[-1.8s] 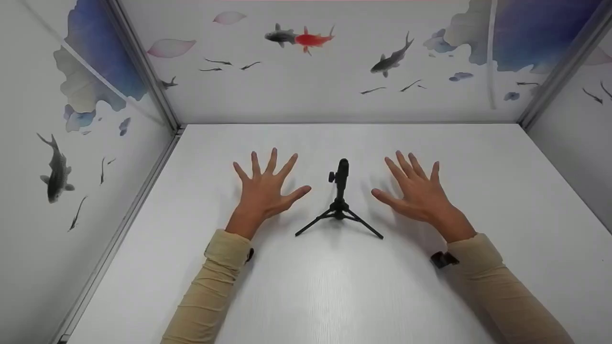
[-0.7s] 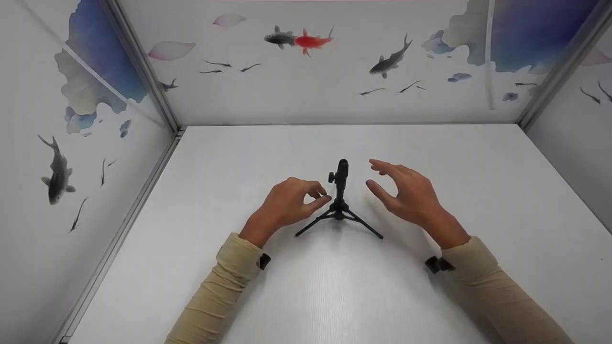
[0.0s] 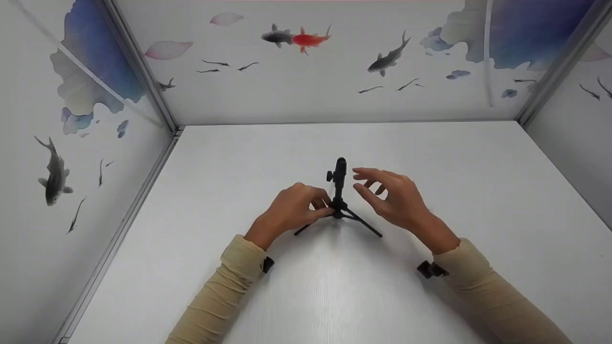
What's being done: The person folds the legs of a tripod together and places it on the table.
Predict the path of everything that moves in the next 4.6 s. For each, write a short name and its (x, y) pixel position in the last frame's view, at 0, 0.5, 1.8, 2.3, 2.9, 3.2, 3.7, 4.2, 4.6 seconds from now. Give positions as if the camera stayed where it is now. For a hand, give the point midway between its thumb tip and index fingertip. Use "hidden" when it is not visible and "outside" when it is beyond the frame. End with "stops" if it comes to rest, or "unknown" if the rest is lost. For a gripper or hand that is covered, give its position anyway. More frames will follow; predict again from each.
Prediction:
right hand: (359, 182) (352, 184) (343, 185) stops

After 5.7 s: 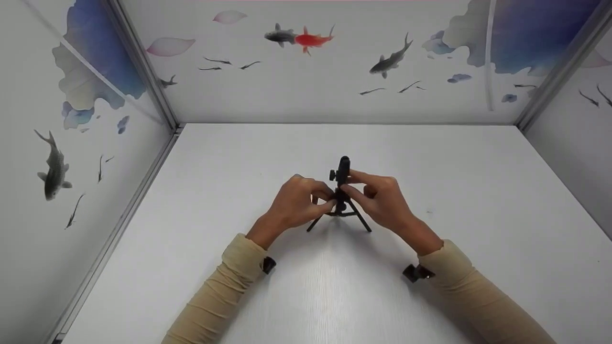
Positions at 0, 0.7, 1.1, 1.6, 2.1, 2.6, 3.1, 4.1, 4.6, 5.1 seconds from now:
right hand: (345, 182) (346, 182) (346, 182) (346, 182) (346, 182) (346, 182) (347, 182) (347, 183) (354, 214) (351, 219)

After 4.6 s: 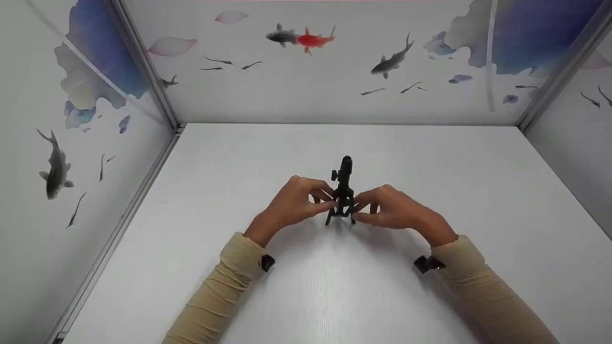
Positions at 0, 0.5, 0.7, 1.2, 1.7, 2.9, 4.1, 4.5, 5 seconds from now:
right hand: (356, 214) (352, 219) (350, 218) (350, 219) (349, 220) (355, 220) (355, 218) (354, 220) (348, 226)

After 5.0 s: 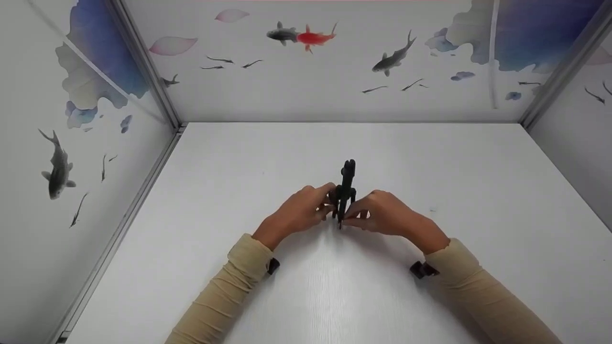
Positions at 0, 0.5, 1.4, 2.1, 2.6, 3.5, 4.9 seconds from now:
black mini tripod: (345, 193) (345, 193) (344, 192) (344, 193) (346, 193) (346, 193) (331, 193)
left hand: (342, 205) (345, 216) (344, 217) (346, 218) (347, 218) (347, 188) (314, 185)
right hand: (350, 225) (359, 214) (354, 214) (352, 211) (350, 210) (352, 219) (366, 203)

